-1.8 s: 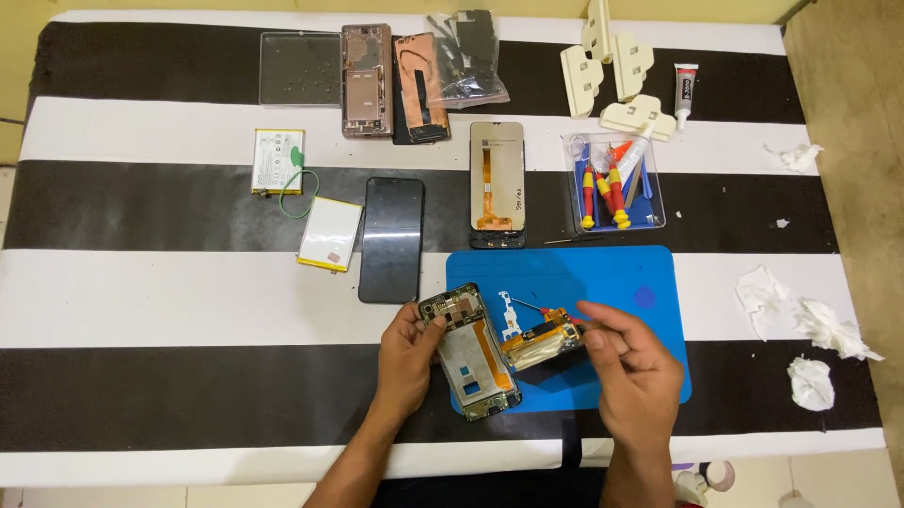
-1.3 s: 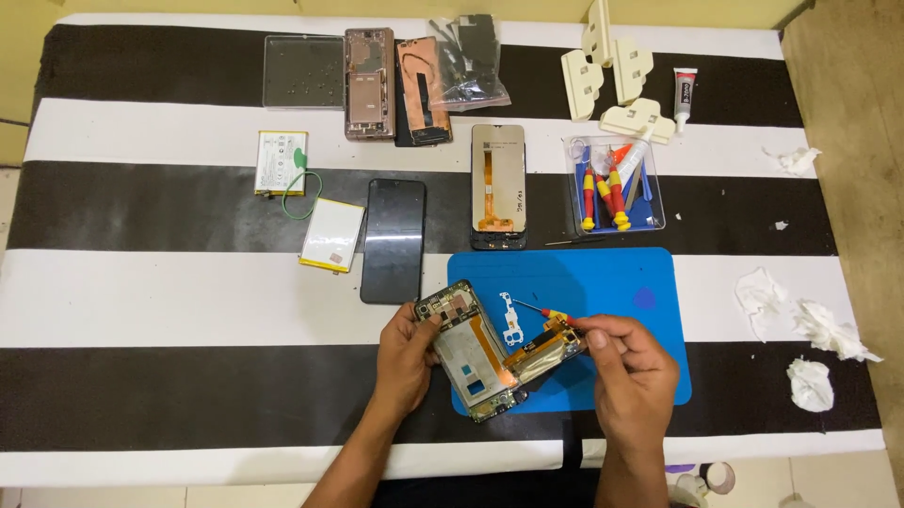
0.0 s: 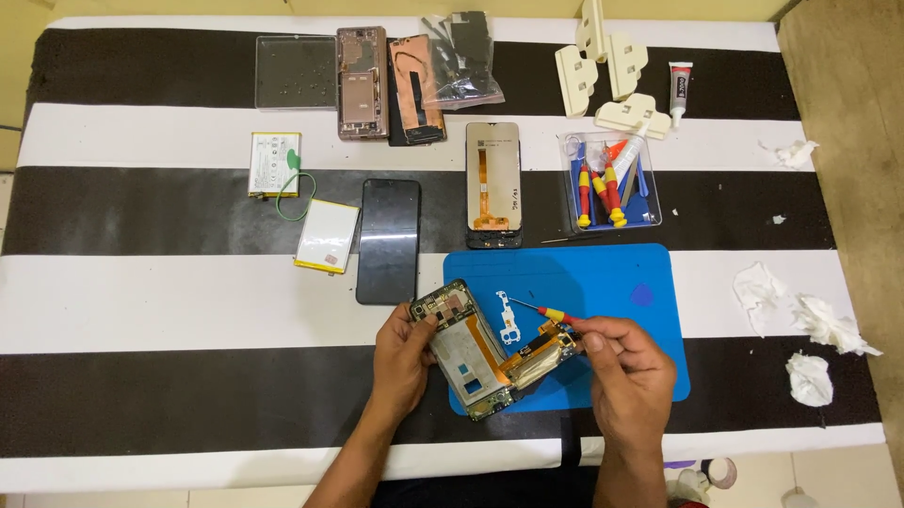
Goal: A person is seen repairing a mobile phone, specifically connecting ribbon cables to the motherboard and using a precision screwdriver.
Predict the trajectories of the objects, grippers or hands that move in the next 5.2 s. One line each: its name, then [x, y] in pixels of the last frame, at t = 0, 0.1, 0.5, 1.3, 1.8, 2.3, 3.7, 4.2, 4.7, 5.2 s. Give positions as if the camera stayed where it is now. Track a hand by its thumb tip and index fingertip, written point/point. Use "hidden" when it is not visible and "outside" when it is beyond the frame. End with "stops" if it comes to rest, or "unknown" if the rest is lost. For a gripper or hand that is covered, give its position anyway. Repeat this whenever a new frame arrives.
black phone display with foil back and flex cable: [540, 358] [540, 358] [541, 359] [606, 333] [585, 333] [576, 348] [537, 373] [527, 373] [542, 359] [546, 345]
right hand: [593, 336]/[580, 324] [593, 336]/[580, 324] [594, 336]/[581, 325] [669, 322]/[660, 300] [653, 309]/[642, 291] [628, 307]/[615, 301] [576, 350]/[578, 338] [553, 362]/[566, 321] [566, 349]/[571, 321] [585, 331]/[582, 318]

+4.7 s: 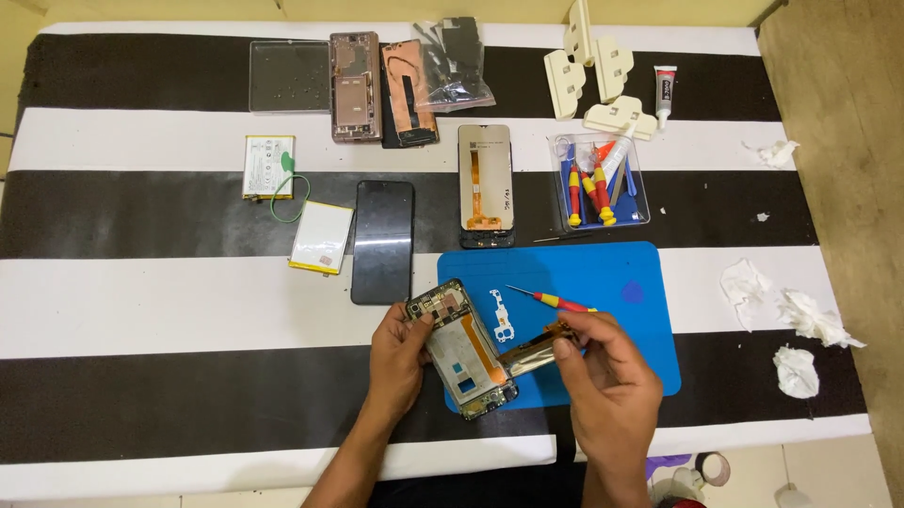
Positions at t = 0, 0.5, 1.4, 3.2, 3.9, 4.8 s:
black phone display with foil back and flex cable: [534, 351] [538, 338] [568, 30] [519, 87] stops
right hand: [558, 344]/[563, 316] [576, 326]/[573, 313] [598, 33]/[605, 30] outside/[609, 494] [503, 375]/[498, 367] [502, 378]/[504, 378]

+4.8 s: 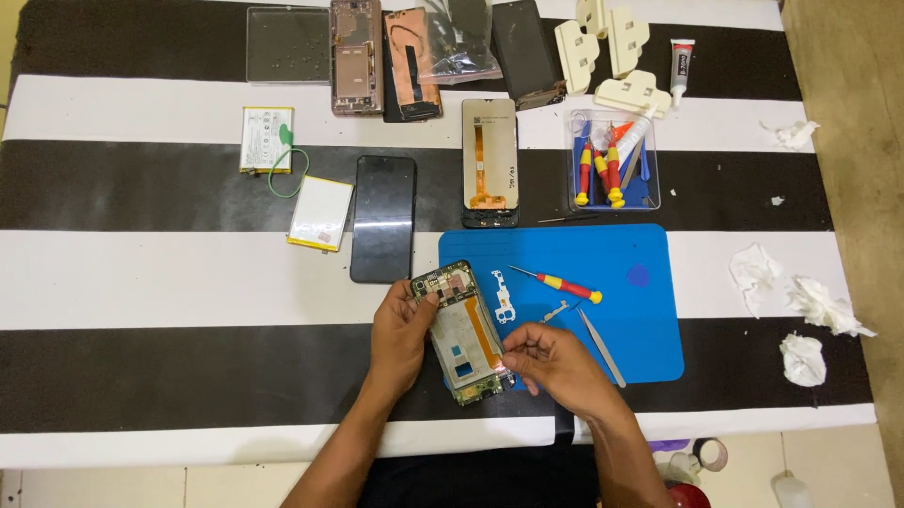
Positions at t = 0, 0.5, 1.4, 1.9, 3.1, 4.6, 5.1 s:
right hand: [502, 358]/[504, 358] [503, 353]/[509, 361] [504, 345]/[491, 350] [498, 335]/[486, 338] [490, 309]/[480, 322] [499, 330]/[492, 343] [493, 325]/[485, 325]

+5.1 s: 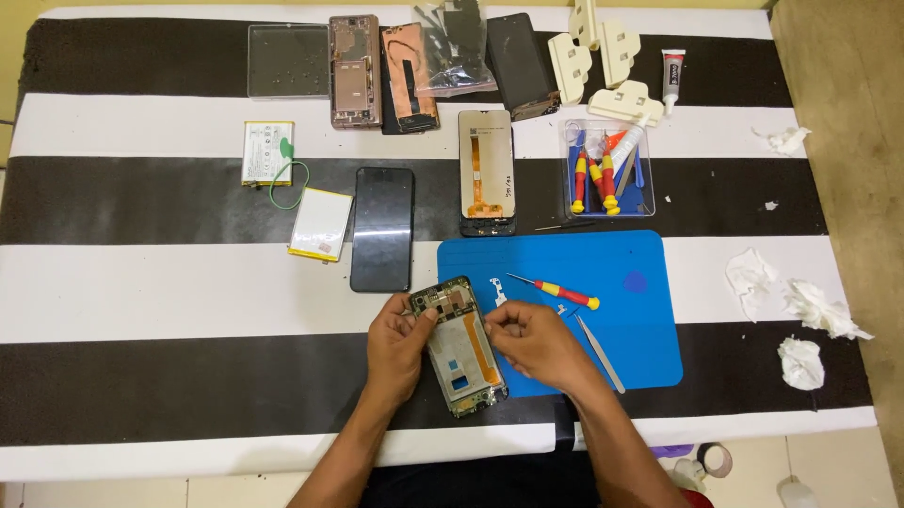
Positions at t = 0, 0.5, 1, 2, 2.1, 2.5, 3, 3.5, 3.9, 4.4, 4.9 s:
opened phone chassis with motherboard: [458, 347] [456, 346] [454, 345] [454, 333] [455, 333] [452, 330] [453, 330] [455, 343] [466, 364] [466, 358] [461, 358]
left hand: [439, 305]/[435, 309] [430, 310]/[426, 309] [428, 308]/[425, 307] [421, 303]/[419, 300] [421, 303]/[419, 298] [414, 300]/[412, 299] [416, 300]/[414, 298] [428, 306]/[430, 298] [457, 317]/[458, 311] [453, 318]/[459, 308] [450, 310]/[452, 308]
right hand: [490, 332]/[482, 332] [497, 367]/[488, 367] [502, 379]/[490, 378] [485, 385]/[479, 360] [483, 384]/[479, 359] [482, 389]/[479, 351] [484, 383]/[481, 351] [493, 386]/[488, 365] [473, 316]/[468, 297] [470, 309]/[464, 308] [511, 316]/[511, 298]

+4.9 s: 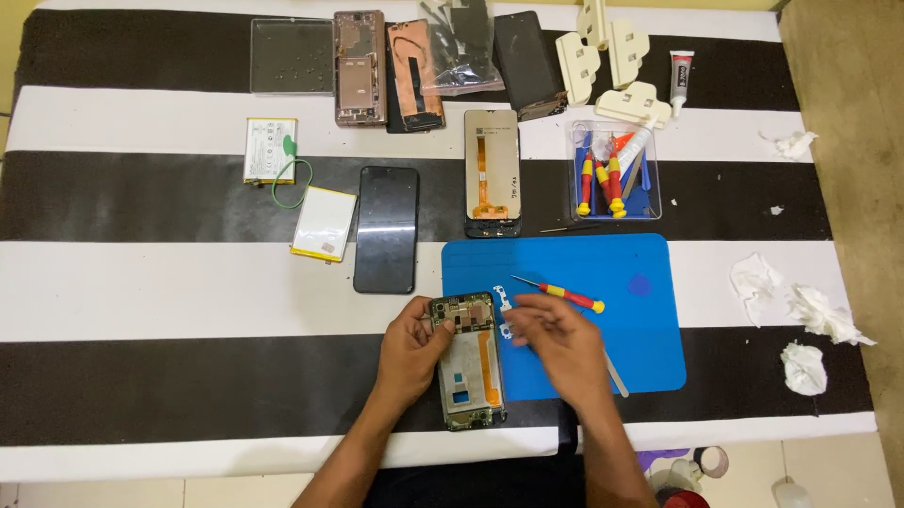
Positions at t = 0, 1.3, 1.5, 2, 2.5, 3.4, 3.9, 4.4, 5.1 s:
red and yellow precision screwdriver: [564, 294] [574, 287] [584, 264] [567, 211] [567, 192] stops
right hand: [518, 319]/[517, 301] [580, 297]/[593, 284] [591, 269]/[604, 257] [563, 226]/[590, 179] [565, 198]/[600, 163] [561, 200]/[598, 167] [563, 199]/[599, 166] stops

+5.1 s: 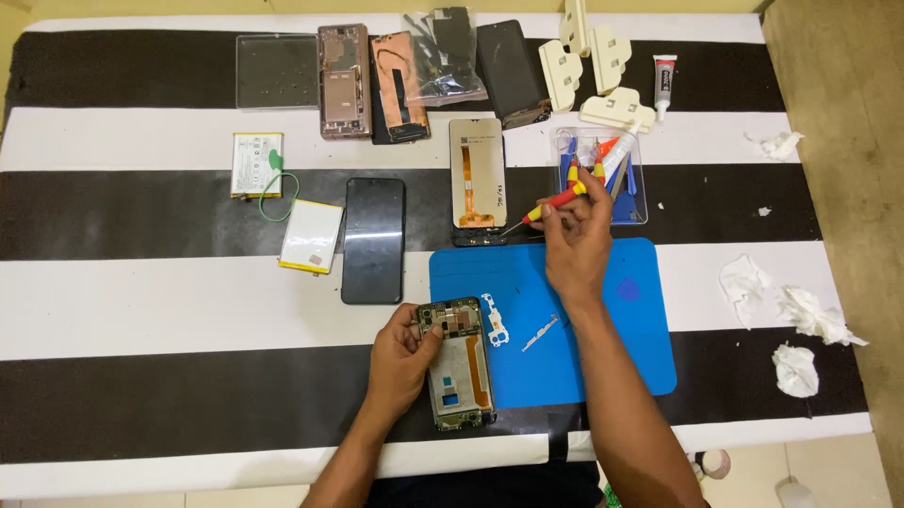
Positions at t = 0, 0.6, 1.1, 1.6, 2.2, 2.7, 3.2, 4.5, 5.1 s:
red and yellow precision screwdriver: [552, 202] [544, 204] [545, 203] [544, 211] [538, 216] stops
right hand: [549, 209]/[582, 171] [536, 212]/[567, 181] [540, 210]/[572, 178] [538, 215]/[562, 179] [532, 223]/[555, 185] stops

